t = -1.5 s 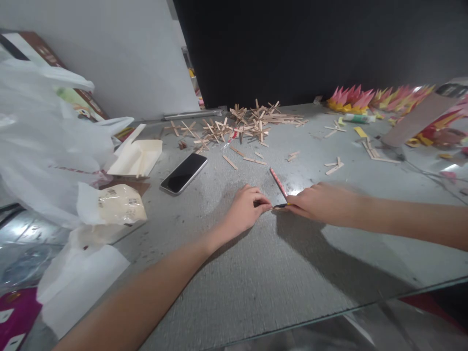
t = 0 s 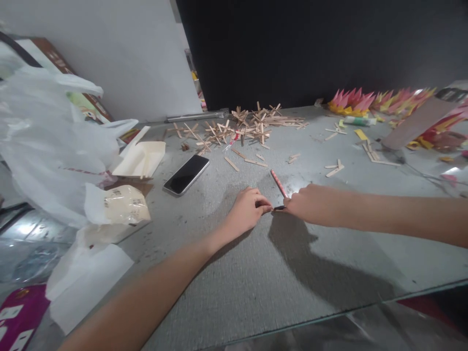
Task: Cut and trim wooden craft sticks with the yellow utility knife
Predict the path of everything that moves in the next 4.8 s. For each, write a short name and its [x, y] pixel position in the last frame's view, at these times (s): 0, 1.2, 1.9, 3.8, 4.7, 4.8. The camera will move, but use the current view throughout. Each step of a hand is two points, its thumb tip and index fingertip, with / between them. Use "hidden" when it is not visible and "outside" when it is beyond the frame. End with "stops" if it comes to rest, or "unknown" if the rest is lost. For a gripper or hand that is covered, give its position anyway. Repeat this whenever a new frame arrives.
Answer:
yellow and black utility knife: [281, 208] [280, 208] [283, 207] [280, 209] [295, 181] [292, 176]
left hand: [271, 208]/[272, 210] [271, 207]/[272, 210] [272, 207]/[273, 209] [271, 207]/[272, 209] [256, 210]/[262, 213] [254, 210]/[263, 210]
right hand: [303, 205]/[298, 211] [303, 206]/[298, 213] [293, 211]/[291, 205] [301, 208]/[296, 214] [295, 185]/[297, 187] [293, 182]/[292, 187]

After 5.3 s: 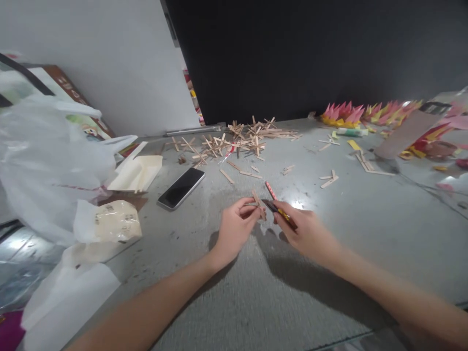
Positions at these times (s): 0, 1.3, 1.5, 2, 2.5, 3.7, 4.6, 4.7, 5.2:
yellow and black utility knife: [284, 214] [292, 231] [290, 227] [287, 220] [281, 227] [296, 216] [293, 207] [293, 205] [302, 214]
wooden craft stick: [259, 205] [263, 208] [261, 205] [261, 207] [260, 208] [272, 220] [275, 221] [274, 220] [271, 223]
left hand: [264, 208]/[261, 206] [266, 213]/[264, 206] [265, 210]/[262, 203] [266, 211]/[262, 205] [263, 214]/[263, 208] [278, 232]/[273, 215] [274, 229]/[274, 214] [274, 230]/[274, 213] [277, 233]/[274, 224]
right hand: [277, 217]/[270, 211] [277, 217]/[268, 221] [278, 216]/[270, 219] [279, 219]/[272, 218] [276, 224]/[270, 223] [276, 211]/[280, 216] [279, 206]/[283, 209] [281, 204]/[284, 207] [299, 220]/[304, 221]

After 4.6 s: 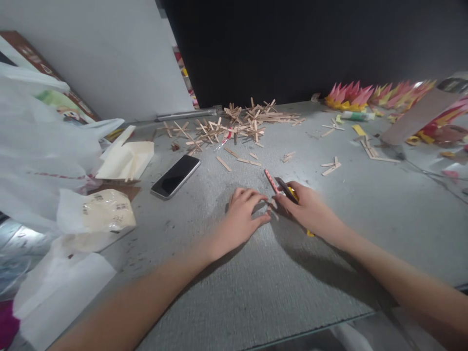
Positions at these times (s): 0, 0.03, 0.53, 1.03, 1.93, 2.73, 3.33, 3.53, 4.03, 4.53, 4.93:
yellow and black utility knife: [292, 195] [291, 193] [301, 202] [297, 206] [290, 213] [290, 213] [274, 212] [279, 210] [281, 213] stops
left hand: [272, 218]/[271, 202] [271, 218]/[272, 202] [275, 221]/[272, 212] [277, 221]/[270, 212] [277, 220]/[268, 214] stops
right hand: [277, 195]/[281, 197] [279, 192]/[282, 195] [297, 208]/[302, 209] unknown

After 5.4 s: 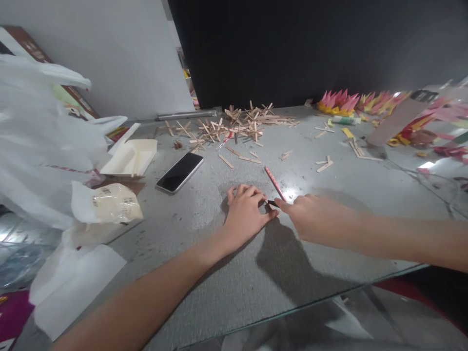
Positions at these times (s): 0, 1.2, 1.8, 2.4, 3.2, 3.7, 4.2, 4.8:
yellow and black utility knife: [274, 204] [280, 206] [281, 205] [291, 164] [288, 185] [281, 197] [279, 198] [274, 199]
wooden craft stick: [268, 207] [268, 206] [269, 206] [265, 204] [254, 173] [253, 176] [252, 180] [254, 185]
left hand: [278, 209]/[267, 205] [277, 211]/[266, 206] [278, 208]/[265, 204] [268, 205]/[264, 205] [251, 179]/[252, 184] [256, 183]/[254, 185] [260, 191]/[253, 180] [258, 195]/[255, 181]
right hand: [305, 219]/[282, 206] [306, 219]/[281, 204] [295, 210]/[279, 207] [293, 168]/[283, 164] [287, 189]/[280, 182] [283, 202]/[268, 186] [282, 205]/[267, 185] [283, 211]/[266, 188]

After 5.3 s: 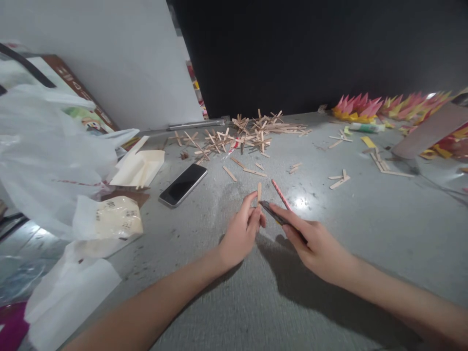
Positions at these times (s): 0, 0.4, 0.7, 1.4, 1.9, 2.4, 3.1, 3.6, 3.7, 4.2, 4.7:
yellow and black utility knife: [287, 223] [290, 217] [291, 220] [293, 215] [285, 223] [297, 201] [285, 221] [287, 225] [287, 226] [289, 229] [288, 225]
wooden craft stick: [259, 198] [259, 198] [260, 196] [269, 217] [268, 222] [254, 197] [254, 197] [256, 200] stops
left hand: [261, 209]/[261, 195] [262, 205]/[263, 194] [264, 205]/[264, 195] [275, 222]/[275, 222] [277, 226]/[275, 221] [264, 206]/[256, 205] [265, 210]/[257, 199] [261, 209]/[261, 198] [261, 209]/[261, 198] [264, 209]/[265, 198] [265, 206]/[262, 198]
right hand: [286, 229]/[271, 208] [288, 225]/[272, 206] [290, 223]/[273, 204] [278, 218]/[278, 213] [286, 220]/[276, 218] [294, 207]/[289, 191] [284, 229]/[270, 210] [283, 231]/[270, 213] [283, 231]/[270, 214] [284, 226]/[272, 212] [284, 222]/[272, 210]

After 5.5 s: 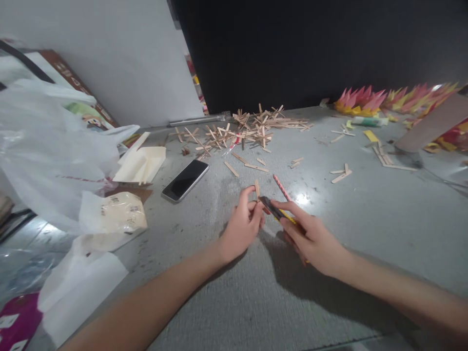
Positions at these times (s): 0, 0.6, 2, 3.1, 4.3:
yellow and black utility knife: [286, 217] [300, 213] [283, 205] [298, 197] [287, 213]
wooden craft stick: [258, 194] [261, 197] [268, 210] [269, 204] [253, 193]
left hand: [264, 203]/[261, 192] [265, 202]/[262, 193] [272, 221]/[272, 219] [271, 203]/[273, 202] [265, 199]/[264, 192]
right hand: [282, 222]/[271, 207] [292, 203]/[280, 192] [277, 212]/[275, 209] [283, 203]/[291, 212] [287, 218]/[271, 201]

